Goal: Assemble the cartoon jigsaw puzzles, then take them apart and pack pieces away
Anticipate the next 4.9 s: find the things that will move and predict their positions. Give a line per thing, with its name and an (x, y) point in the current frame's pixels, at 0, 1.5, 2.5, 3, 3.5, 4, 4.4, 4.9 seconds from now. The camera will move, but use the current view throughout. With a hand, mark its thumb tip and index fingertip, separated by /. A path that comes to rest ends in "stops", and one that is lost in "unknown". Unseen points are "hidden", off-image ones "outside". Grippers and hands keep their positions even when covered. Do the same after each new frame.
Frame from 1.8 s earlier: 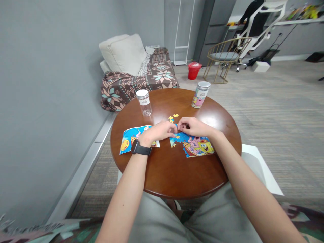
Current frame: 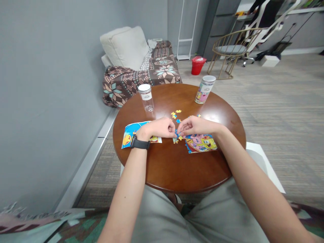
left hand: (175, 137)/(169, 137) (178, 143)/(180, 140) (178, 145)/(171, 137) (178, 145)/(171, 137) (178, 144)/(171, 137) (177, 144)/(171, 138) (177, 144)/(171, 137) (178, 141)/(170, 136)
right hand: (181, 138)/(179, 135) (181, 132)/(182, 135) (181, 144)/(177, 139) (179, 145)/(177, 139) (178, 141)/(179, 138) (179, 139)/(181, 137) stops

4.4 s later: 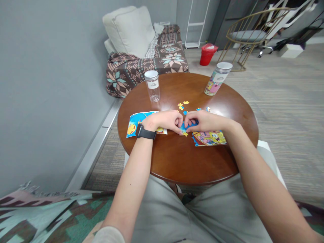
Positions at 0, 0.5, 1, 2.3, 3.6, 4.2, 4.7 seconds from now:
left hand: (183, 136)/(177, 129) (184, 133)/(176, 128) (183, 128)/(177, 127) (184, 129)/(180, 123) (187, 116)/(184, 114) (169, 110)/(171, 109) (170, 110)/(170, 112)
right hand: (186, 132)/(187, 129) (185, 131)/(186, 129) (186, 123)/(187, 124) (188, 115)/(189, 121) (188, 114)/(189, 119) (211, 104)/(205, 102) (216, 108)/(207, 107)

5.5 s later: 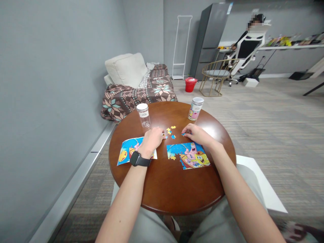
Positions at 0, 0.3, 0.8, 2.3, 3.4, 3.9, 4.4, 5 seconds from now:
blue puzzle piece: (183, 134) (183, 136) (183, 136) (177, 148) (177, 154) stops
left hand: (164, 137)/(163, 135) (164, 137)/(163, 134) (165, 137)/(163, 134) (169, 140)/(167, 142) (173, 155)/(170, 152) (178, 162)/(176, 155) (175, 159)/(176, 156) (174, 154)/(171, 151)
right hand: (185, 135)/(182, 134) (186, 137)/(180, 134) (185, 137)/(181, 134) (178, 149)/(178, 149) (179, 155)/(178, 155) (182, 151)/(182, 152) (183, 149)/(185, 150) (179, 145)/(180, 147)

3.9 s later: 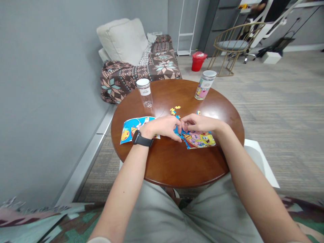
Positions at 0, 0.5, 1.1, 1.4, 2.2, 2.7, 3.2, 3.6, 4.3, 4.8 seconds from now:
left hand: (180, 142)/(179, 135) (178, 140)/(179, 137) (177, 135)/(173, 132) (175, 130)/(170, 130) (176, 134)/(169, 131) stops
right hand: (186, 131)/(185, 132) (187, 130)/(188, 131) (182, 125)/(184, 127) (190, 140)/(181, 138) (190, 146)/(178, 139) (190, 146)/(179, 140) (190, 146)/(178, 141) (191, 147)/(179, 142) (184, 139)/(176, 134) (185, 142)/(177, 136)

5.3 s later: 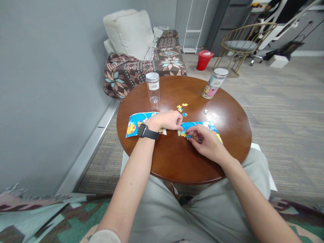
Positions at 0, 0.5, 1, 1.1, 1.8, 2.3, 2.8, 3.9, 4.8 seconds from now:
left hand: (183, 131)/(178, 128) (182, 131)/(178, 128) (182, 131)/(177, 128) (183, 131)/(177, 128) (182, 131)/(177, 128) (182, 131)/(176, 128) (183, 122)/(178, 124) (181, 135)/(179, 137) (183, 133)/(180, 137)
right hand: (192, 138)/(186, 134) (193, 134)/(189, 133) (190, 133)/(187, 135) (190, 134)/(186, 134) (191, 137)/(185, 137) (192, 139)/(184, 137) (190, 136)/(186, 134) (190, 138)/(187, 136) (200, 133)/(195, 131)

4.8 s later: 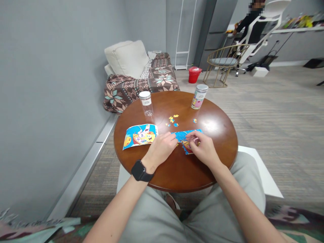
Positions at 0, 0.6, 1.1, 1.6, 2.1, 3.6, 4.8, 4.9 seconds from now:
left hand: (175, 142)/(173, 147) (178, 145)/(176, 147) (179, 145)/(176, 147) (178, 144)/(177, 147) (176, 145)/(176, 147) (172, 144)/(177, 145) (172, 144)/(175, 138) (173, 145)/(177, 137)
right hand: (191, 141)/(186, 139) (191, 143)/(186, 142) (191, 143)/(186, 142) (191, 143)/(186, 143) (191, 143)/(186, 143) (188, 142)/(181, 144) (197, 138)/(193, 134) (198, 137)/(194, 134)

